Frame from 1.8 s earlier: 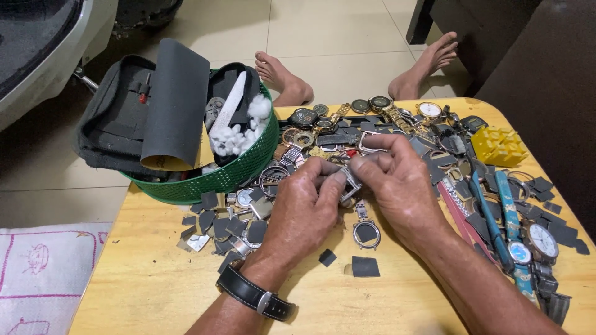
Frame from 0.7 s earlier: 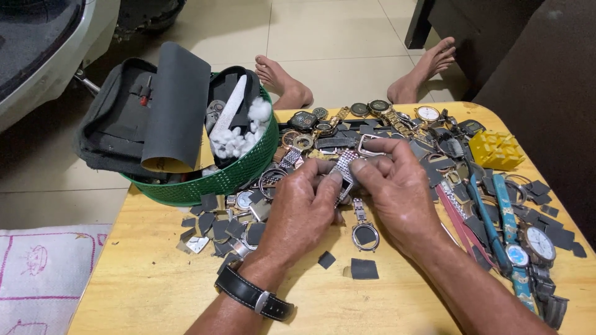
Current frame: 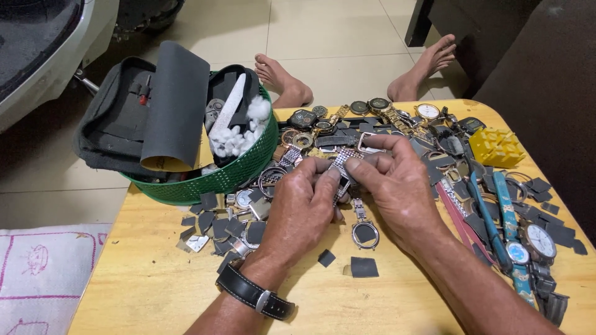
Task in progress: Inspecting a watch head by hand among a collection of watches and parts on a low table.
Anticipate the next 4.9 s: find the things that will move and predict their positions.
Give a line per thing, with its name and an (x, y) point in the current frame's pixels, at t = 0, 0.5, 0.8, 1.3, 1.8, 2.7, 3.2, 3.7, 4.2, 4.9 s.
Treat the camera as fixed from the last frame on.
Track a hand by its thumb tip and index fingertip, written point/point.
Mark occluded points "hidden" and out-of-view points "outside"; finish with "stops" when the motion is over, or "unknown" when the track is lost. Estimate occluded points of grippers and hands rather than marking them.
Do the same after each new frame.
silver rectangular watch case with metal link band: (342, 181) (348, 186) (347, 185) (341, 180) (346, 181) (348, 183) (351, 190) (349, 187) (349, 188) (340, 180)
left hand: (331, 172)/(339, 173) (336, 178)/(345, 179) (336, 176)/(343, 178) (330, 172)/(338, 172) (332, 173)/(342, 175) (334, 177)/(343, 180) (342, 183)/(351, 189) (337, 179)/(345, 183) (336, 176)/(346, 182) (326, 170)/(334, 175)
right hand: (350, 161)/(365, 141) (349, 160)/(360, 142) (351, 159)/(352, 148) (352, 158)/(361, 144) (359, 152)/(366, 143) (358, 152)/(366, 145) (345, 163)/(349, 154) (353, 165)/(356, 148) (347, 162)/(355, 146) (355, 159)/(362, 145)

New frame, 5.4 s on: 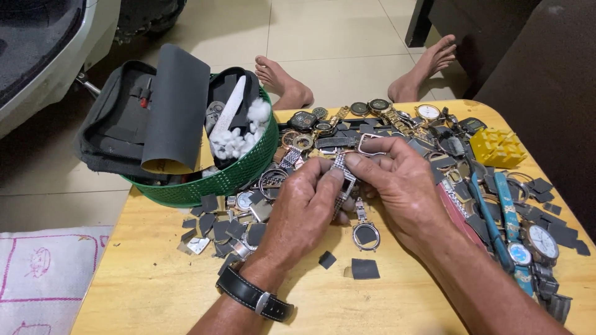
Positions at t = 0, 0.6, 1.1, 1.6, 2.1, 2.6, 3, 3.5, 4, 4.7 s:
silver rectangular watch case with metal link band: (345, 184) (334, 189) (346, 194) (346, 194) (340, 193) (340, 194) (335, 193) (345, 195) (349, 199) (354, 194)
left hand: (334, 171)/(346, 175) (319, 165)/(341, 175) (330, 173)/(344, 185) (329, 174)/(344, 187) (328, 172)/(340, 189) (324, 174)/(339, 189) (321, 172)/(338, 188) (326, 177)/(342, 191) (329, 178)/(343, 193) (337, 180)/(350, 190)
right hand: (348, 156)/(362, 143) (342, 165)/(345, 160) (351, 158)/(362, 149) (356, 160)/(365, 148) (349, 165)/(358, 151) (352, 161)/(359, 151) (344, 167)/(355, 148) (343, 165)/(352, 153) (338, 166)/(342, 157) (352, 161)/(358, 146)

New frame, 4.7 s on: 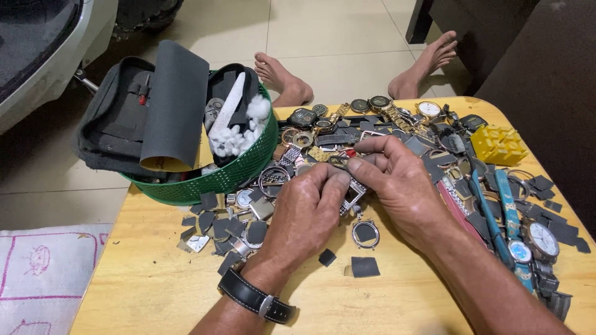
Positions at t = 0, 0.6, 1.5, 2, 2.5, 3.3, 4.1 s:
silver rectangular watch case with metal link band: (353, 194) (350, 191) (343, 186) (342, 183) (347, 182) (347, 182) (351, 192)
left hand: (336, 179)/(349, 190) (336, 175)/(344, 186) (329, 171)/(338, 183) (329, 168)/(336, 181) (334, 169)/(342, 182) (333, 171)/(341, 182) (341, 175)/(347, 188)
right hand: (351, 161)/(357, 145) (352, 166)/(356, 146) (344, 171)/(355, 147) (353, 163)/(361, 144) (363, 152)/(368, 144) (361, 154)/(368, 143) (346, 162)/(357, 146)

